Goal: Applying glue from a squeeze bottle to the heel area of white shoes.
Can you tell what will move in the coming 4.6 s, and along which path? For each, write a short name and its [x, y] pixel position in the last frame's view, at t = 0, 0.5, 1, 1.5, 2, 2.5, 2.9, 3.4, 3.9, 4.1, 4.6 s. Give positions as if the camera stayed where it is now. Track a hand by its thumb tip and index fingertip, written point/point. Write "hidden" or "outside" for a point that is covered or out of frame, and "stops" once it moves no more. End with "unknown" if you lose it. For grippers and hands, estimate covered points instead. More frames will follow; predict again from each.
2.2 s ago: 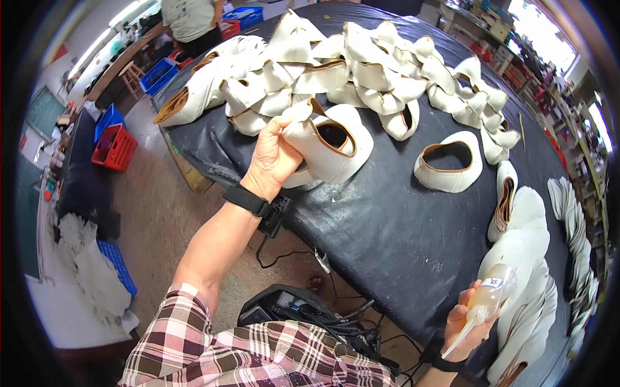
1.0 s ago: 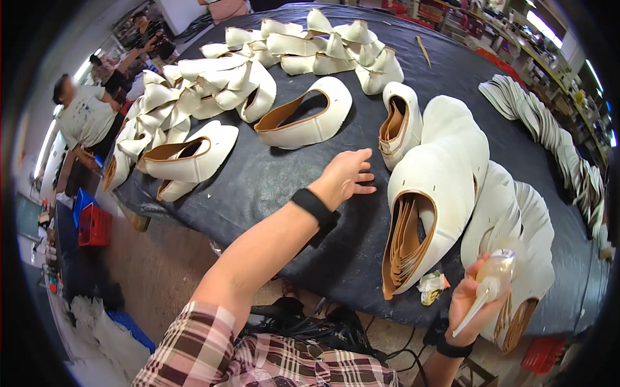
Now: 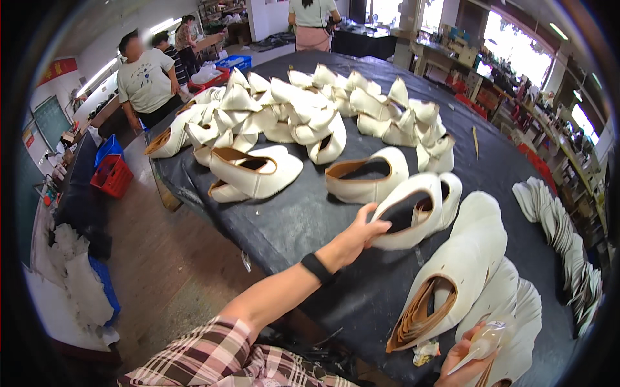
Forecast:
translucent glue squeeze bottle: [489, 340] [433, 327] [432, 328] [457, 312] [456, 296] [454, 296] [455, 292] [445, 287] [440, 282] [449, 282] [447, 277]
white shoe upper with brown lining: [407, 211] [341, 251] [314, 242] [314, 267] [313, 274] [309, 274] [306, 270] [308, 269] [310, 268] [312, 268] [320, 265]
left hand: [384, 224]/[378, 208] [311, 241]/[326, 240] [296, 246]/[323, 233] [310, 284]/[325, 257] [307, 289]/[319, 260] [305, 289]/[317, 259] [301, 285]/[314, 258] unknown
right hand: [501, 346]/[495, 326] [452, 327]/[430, 307] [431, 338]/[436, 310] [454, 324]/[474, 289] [454, 309]/[464, 278] [452, 306]/[462, 279] [453, 303]/[462, 276] [444, 296]/[452, 269] [441, 291]/[449, 266] [446, 291]/[452, 266] [447, 285]/[449, 263]

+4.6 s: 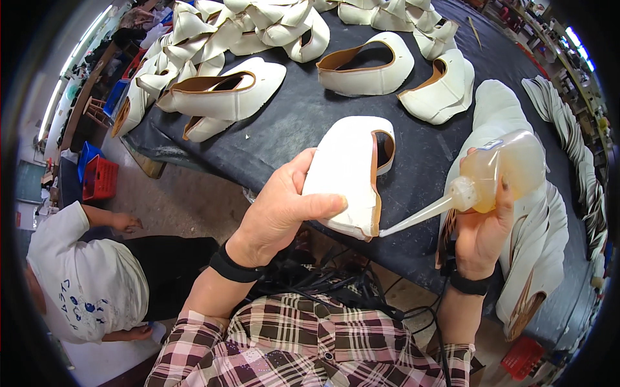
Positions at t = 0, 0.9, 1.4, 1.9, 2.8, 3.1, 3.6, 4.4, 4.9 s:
translucent glue squeeze bottle: [499, 171] [492, 152] [501, 210] [508, 233] [471, 214] [475, 228] [400, 205] [406, 198] [405, 201]
white shoe upper with brown lining: [349, 175] [332, 151] [332, 132] [280, 81] [205, 74] [229, 76] [238, 77] [245, 75] [244, 76]
left hand: [346, 202]/[344, 158] [327, 166]/[331, 142] [321, 124]/[348, 111] [210, 92]/[267, 65] [200, 97]/[206, 72] [227, 96]/[228, 85] [221, 99]/[231, 97] [224, 107]/[235, 106] [225, 123]/[238, 123]
right hand: [505, 181]/[495, 154] [500, 158]/[492, 133] [511, 218]/[495, 191] [516, 236]/[499, 211] [486, 214]/[463, 196] [487, 230]/[463, 211] [413, 206]/[391, 201] [418, 200]/[398, 198] [416, 203]/[393, 199]

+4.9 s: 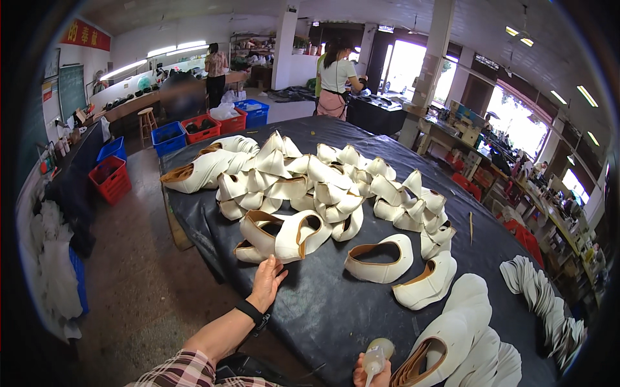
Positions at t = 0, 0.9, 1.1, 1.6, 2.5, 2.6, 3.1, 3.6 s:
translucent glue squeeze bottle: [377, 356] [376, 357] [375, 357] [375, 357] [372, 356] [371, 357] [479, 343] [474, 340]
white shoe upper with brown lining: [380, 260] [380, 260] [380, 258] [376, 258] [372, 290] [371, 292] [371, 312] [370, 324]
left hand: [271, 257]/[278, 261] [342, 254]/[339, 263] [345, 249]/[350, 259] [371, 248]/[379, 250] [377, 288]/[384, 279] [376, 292]/[381, 281] [374, 317]/[379, 302] [372, 329]/[379, 309]
right hand: [385, 359]/[368, 353] [384, 359]/[366, 354] [383, 359]/[364, 354] [382, 359]/[366, 354] [376, 357]/[365, 351] [378, 359]/[368, 351] [480, 347]/[488, 330] [474, 346]/[482, 330]

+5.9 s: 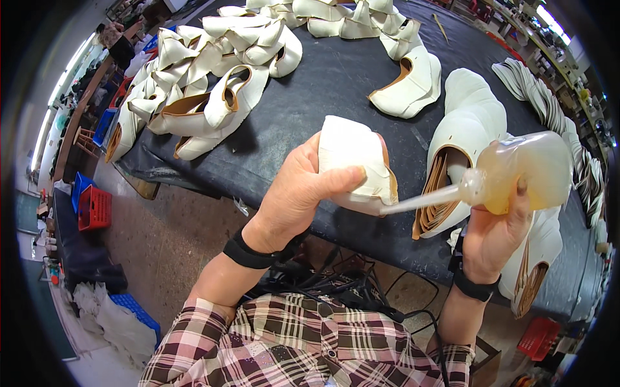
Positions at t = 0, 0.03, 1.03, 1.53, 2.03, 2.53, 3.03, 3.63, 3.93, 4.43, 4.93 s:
translucent glue squeeze bottle: [518, 174] [516, 173] [379, 202] [391, 210] [398, 197] [442, 184] [451, 165] [439, 190] [439, 197] [438, 200] [492, 223]
white shoe upper with brown lining: [356, 164] [356, 164] [310, 119] [334, 62] [339, 64] stops
white shoe upper with brown lining: [409, 84] [409, 84] [409, 84] [409, 84] [409, 83] [428, 83] [435, 82] [428, 87] [432, 87] [426, 120] [446, 121]
left hand: [365, 170]/[367, 140] [364, 168]/[366, 138] [261, 104]/[280, 87] [301, 73]/[311, 72] [393, 114]/[383, 94] [408, 114]/[416, 95] [407, 104]/[424, 93] [407, 113]/[419, 103] [414, 119]/[430, 108] [396, 151]/[406, 144] [391, 140]/[429, 133]
right hand: [522, 183]/[523, 154] [523, 184]/[522, 153] [386, 198]/[370, 199] [399, 212]/[382, 204] [407, 200]/[388, 190] [449, 184]/[434, 176] [458, 166]/[446, 160] [448, 191]/[427, 185] [445, 199]/[428, 193] [447, 200]/[425, 194] [500, 225]/[483, 212]

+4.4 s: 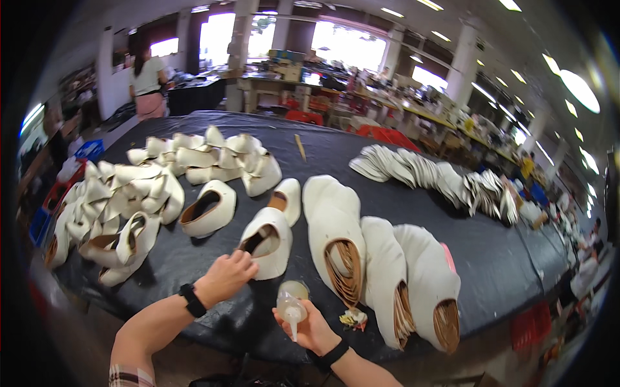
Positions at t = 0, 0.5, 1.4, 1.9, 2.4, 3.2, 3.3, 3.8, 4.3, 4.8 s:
translucent glue squeeze bottle: [293, 302] [340, 302] [313, 314] [272, 320] [285, 312] [285, 279] [283, 287] [281, 300] [287, 289] [285, 280]
white shoe upper with brown lining: [265, 244] [268, 240] [258, 286] [257, 284] [244, 293] [222, 318] [221, 323] [215, 327] [230, 315] [227, 314]
white shoe upper with brown lining: hidden hidden [234, 263] [233, 263] [232, 263] [215, 335] [215, 340] [207, 336] [222, 316] [222, 310]
left hand: [242, 275]/[248, 268] [224, 270]/[243, 258] [242, 336]/[237, 312] [233, 317]/[237, 308] [209, 298]/[217, 296] [183, 301]/[187, 303] [183, 300]/[187, 302] [173, 284]/[182, 293] [165, 280]/[183, 285] [168, 302]/[180, 302]
right hand: [300, 299]/[280, 300] [347, 301]/[329, 297] [324, 311]/[301, 314] [279, 316]/[261, 319] [293, 308]/[274, 312] [290, 277]/[276, 280] [289, 283]/[274, 288] [290, 296]/[278, 300] [295, 287]/[282, 290] [291, 276]/[282, 275]

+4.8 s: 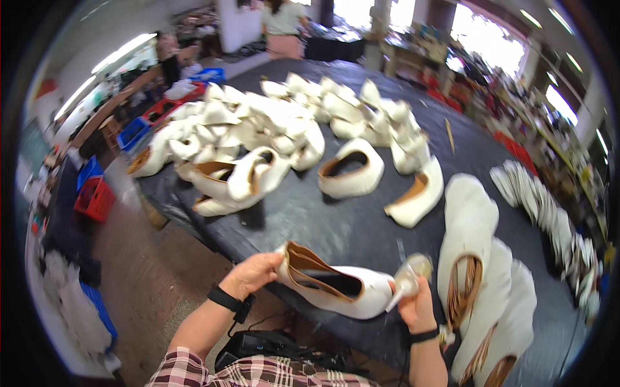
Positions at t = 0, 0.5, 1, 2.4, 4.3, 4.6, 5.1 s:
translucent glue squeeze bottle: [411, 277] [425, 256] [465, 243] [401, 264] [520, 292] [522, 271] [501, 253]
white shoe upper with brown lining: [334, 284] [305, 295] [310, 313] [288, 279] [376, 247] [381, 253] hidden
white shoe upper with brown lining: [334, 281] [367, 270] [399, 246] [412, 260] stops
left hand: [281, 254]/[293, 257] [249, 268]/[265, 267] [275, 306]/[286, 297] [260, 275]/[294, 268] [375, 258]/[386, 229] [384, 270]/[388, 239] unknown
right hand: [418, 276]/[410, 270] [428, 258]/[422, 254] [471, 242]/[463, 237] [405, 272]/[394, 256] [521, 309]/[511, 272] [524, 285]/[521, 252] [503, 260]/[502, 234]

